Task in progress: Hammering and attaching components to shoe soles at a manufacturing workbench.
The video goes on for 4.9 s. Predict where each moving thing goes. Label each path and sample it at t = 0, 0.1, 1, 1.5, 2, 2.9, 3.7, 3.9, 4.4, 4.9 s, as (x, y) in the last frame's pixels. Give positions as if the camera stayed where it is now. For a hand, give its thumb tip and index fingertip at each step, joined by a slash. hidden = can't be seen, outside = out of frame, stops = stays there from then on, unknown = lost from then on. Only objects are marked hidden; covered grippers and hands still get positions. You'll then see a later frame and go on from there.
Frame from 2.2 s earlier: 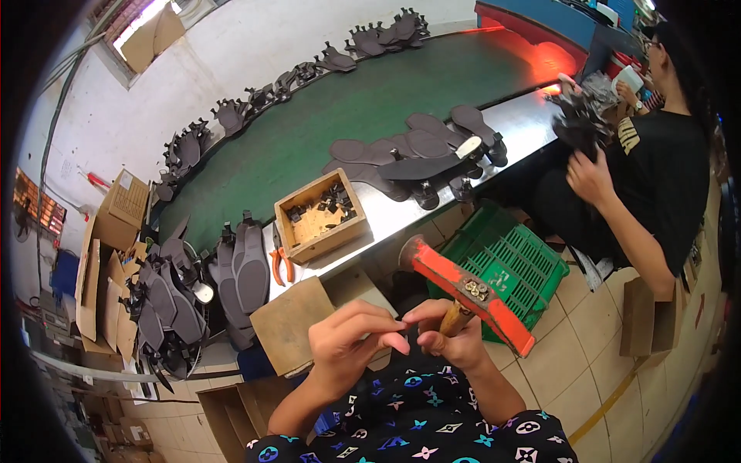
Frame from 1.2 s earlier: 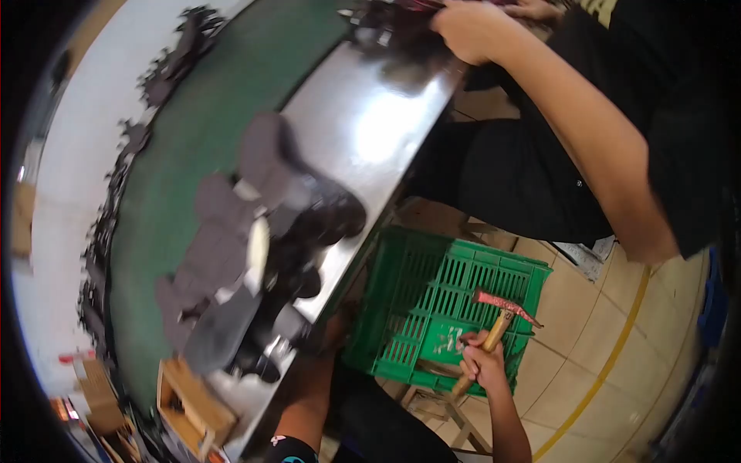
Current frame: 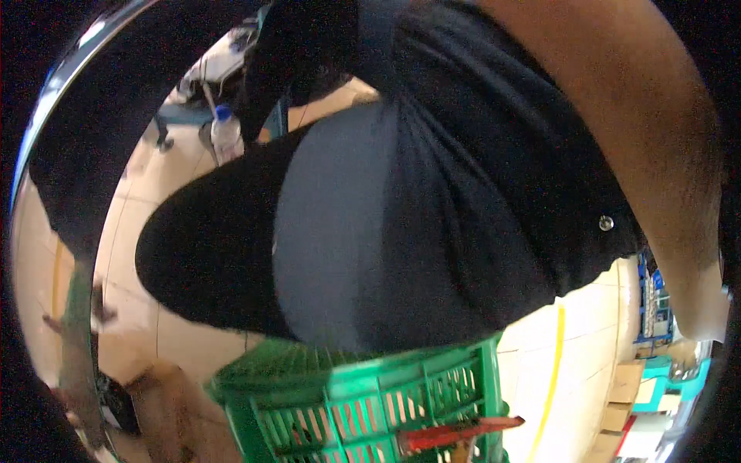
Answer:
red-headed hammer with wooden handle: (461, 440) (474, 430) hidden hidden (453, 363) hidden hidden hidden hidden hidden
left hand: (363, 317)/(367, 302) (363, 342)/(367, 326) (268, 284)/(247, 265) (274, 286)/(251, 267) outside unknown
right hand: outside outside (492, 314)/(453, 285) (516, 253)/(509, 244) (430, 380)/(424, 377) unknown

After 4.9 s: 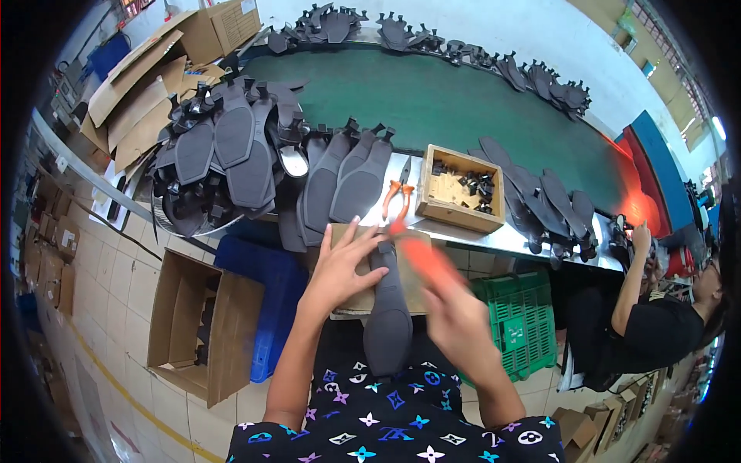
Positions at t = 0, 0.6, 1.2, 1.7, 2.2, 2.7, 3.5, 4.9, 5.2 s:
red-headed hammer with wooden handle: (431, 269) (382, 288) (390, 291) (390, 291) (390, 291) (390, 291) (487, 345) (406, 223) (388, 235)
dark grey heeled shoe sole: (387, 313) (386, 404) (372, 419) (328, 150) (338, 149) (339, 161) stops
dark grey heeled shoe sole: hidden hidden hidden hidden (565, 198) (326, 236) (363, 300) (389, 310) (392, 313)
small black heel tip: (386, 247) (415, 357) (417, 383) (359, 193) (334, 108) stops
left hand: (385, 269)/(380, 232) (411, 376)/(418, 382) (407, 404)/(426, 401) (331, 161)/(315, 134) (343, 194)/(338, 176) (359, 248)/(324, 207) (460, 183)/(454, 179) (388, 251)/(381, 238) (380, 257)/(372, 244)
right hand: (446, 297)/(451, 269) (411, 325)/(398, 300) (435, 391)/(410, 366) (532, 277)/(531, 275) (566, 197)/(565, 202) (412, 304)/(439, 240) (478, 347)/(473, 346) (397, 245)/(397, 234) (393, 252)/(395, 243)

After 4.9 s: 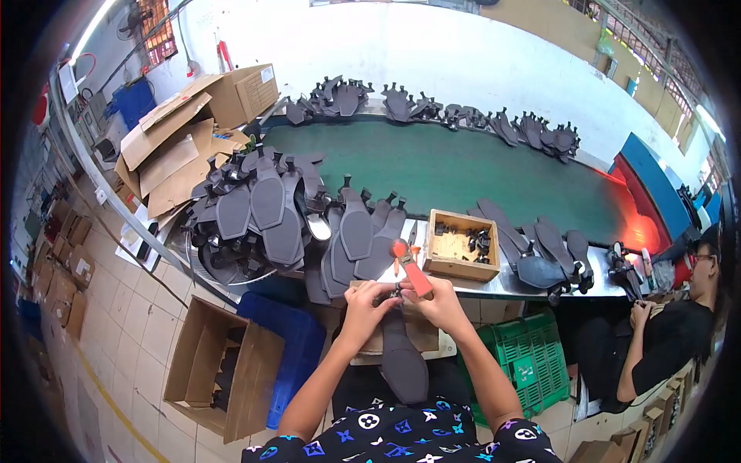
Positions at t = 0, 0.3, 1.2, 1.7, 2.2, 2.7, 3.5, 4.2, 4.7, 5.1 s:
red-headed hammer with wooden handle: (413, 275) (398, 286) (414, 300) (446, 327) (402, 322) (406, 331) stops
dark grey heeled shoe sole: (402, 353) (405, 356) (404, 359) (406, 358) (409, 429) (426, 459) (430, 450) (421, 462) outside (491, 370)
small black heel tip: (396, 296) (395, 297) (390, 301) (390, 300) (422, 371) (449, 390) (455, 383) (450, 402) (466, 423) (502, 320)
left hand: (399, 300)/(392, 290) (392, 306)/(384, 296) (391, 311)/(388, 294) (393, 319)/(379, 282) (421, 386)/(413, 391) (444, 402)/(458, 408) (453, 395)/(456, 400) (450, 413)/(463, 425) (456, 433)/(465, 442) (504, 350)/(501, 308)
right hand: (406, 295)/(406, 286) (402, 300)/(404, 293) (424, 331)/(425, 297) (426, 336)/(424, 303) (425, 334)/(412, 308) (470, 379)/(430, 391) (467, 384)/(438, 373) (474, 393)/(436, 393) (469, 432)/(453, 411) (507, 372)/(507, 354)

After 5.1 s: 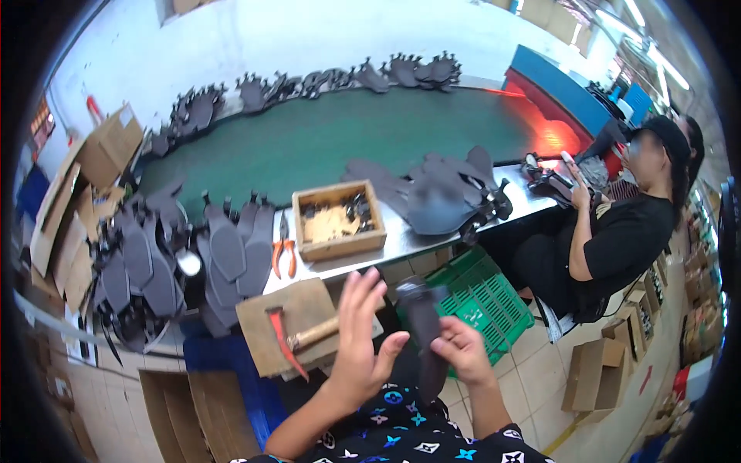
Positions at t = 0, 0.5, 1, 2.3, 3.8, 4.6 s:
red-headed hammer with wooden handle: (301, 339) (301, 339) (301, 339) (449, 312) (277, 288) (291, 291)
dark grey heeled shoe sole: (426, 338) (460, 317) (483, 301) stops
dark grey heeled shoe sole: (376, 176) (376, 176) (220, 229) (286, 369) (321, 368) (318, 368)
small black heel tip: hidden hidden hidden (356, 221) (283, 312) (285, 309)
left hand: (406, 334)/(381, 289) (377, 337)/(372, 307) (252, 280)/(221, 251) (357, 219)/(355, 215) (292, 313)/(284, 305) (288, 319)/(284, 302)
right hand: (435, 343)/(430, 322) (435, 193)/(442, 180) (279, 282)/(255, 282) (431, 325)/(427, 314) (287, 303)/(286, 297) (308, 327)/(305, 305)

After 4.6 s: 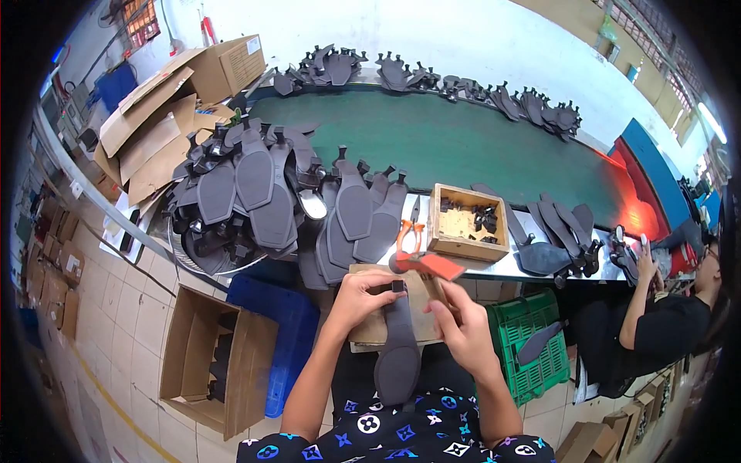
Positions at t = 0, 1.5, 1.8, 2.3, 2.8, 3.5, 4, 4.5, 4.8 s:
red-headed hammer with wooden handle: (430, 272) (403, 319) (403, 319) (405, 313) (447, 292) (524, 277) (410, 291) (401, 329) (401, 329)
dark grey heeled shoe sole: (397, 351) (419, 437) (440, 456) (440, 441) (409, 344) (414, 337) (425, 431) (436, 444) (434, 385)
small black heel tip: (398, 286) (430, 381) (456, 401) (452, 388) (392, 276) (400, 269) (431, 375) (444, 393) hidden
left hand: (397, 296)/(399, 279) (429, 400)/(441, 401) (451, 419)/(466, 424) (445, 407)/(458, 402) (390, 289)/(386, 275) (407, 300)/(391, 260) (425, 392)/(422, 389) (440, 413)/(437, 409) (443, 356)/(434, 337)
right hand: (431, 310)/(433, 289) (433, 351)/(419, 334) (465, 406)/(432, 403) (428, 343)/(431, 305) (456, 331)/(456, 319) (494, 341)/(498, 334) (444, 322)/(443, 301) (460, 384)/(428, 388) (465, 400)/(433, 370)

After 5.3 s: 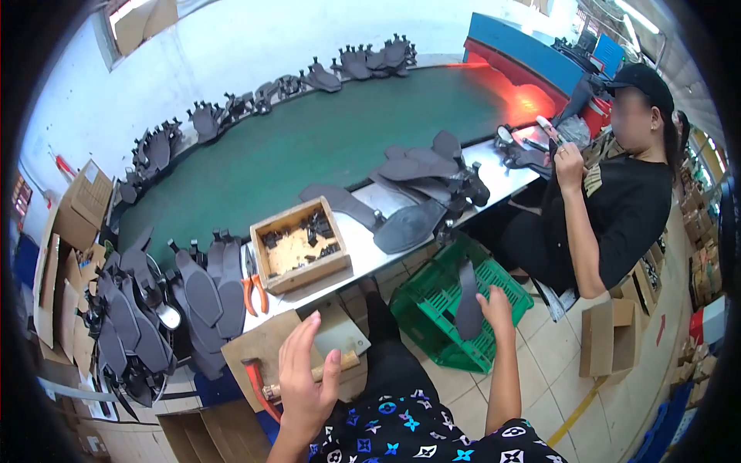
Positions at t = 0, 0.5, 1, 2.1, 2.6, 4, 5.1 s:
red-headed hammer with wooden handle: (278, 389) (278, 389) (278, 389) (447, 315) (387, 302) (285, 363) (256, 352)
dark grey heeled shoe sole: (345, 204) (323, 194) (222, 427) (296, 389) (296, 389) (296, 389) (331, 384)
small black heel tip: hidden hidden hidden hidden (274, 242) (264, 382) hidden
left hand: (332, 355)/(312, 323) (292, 358)/(271, 332) (201, 420)/(177, 397) (298, 234)/(297, 224) (272, 247)/(259, 234) (260, 395)/(225, 370) (271, 346)/(260, 332)
right hand: (476, 290)/(481, 284) (328, 199)/(334, 201) (332, 373)/(302, 338) (412, 327)/(406, 328) (343, 316)/(332, 309) (276, 392)/(267, 373) (282, 345)/(270, 335)

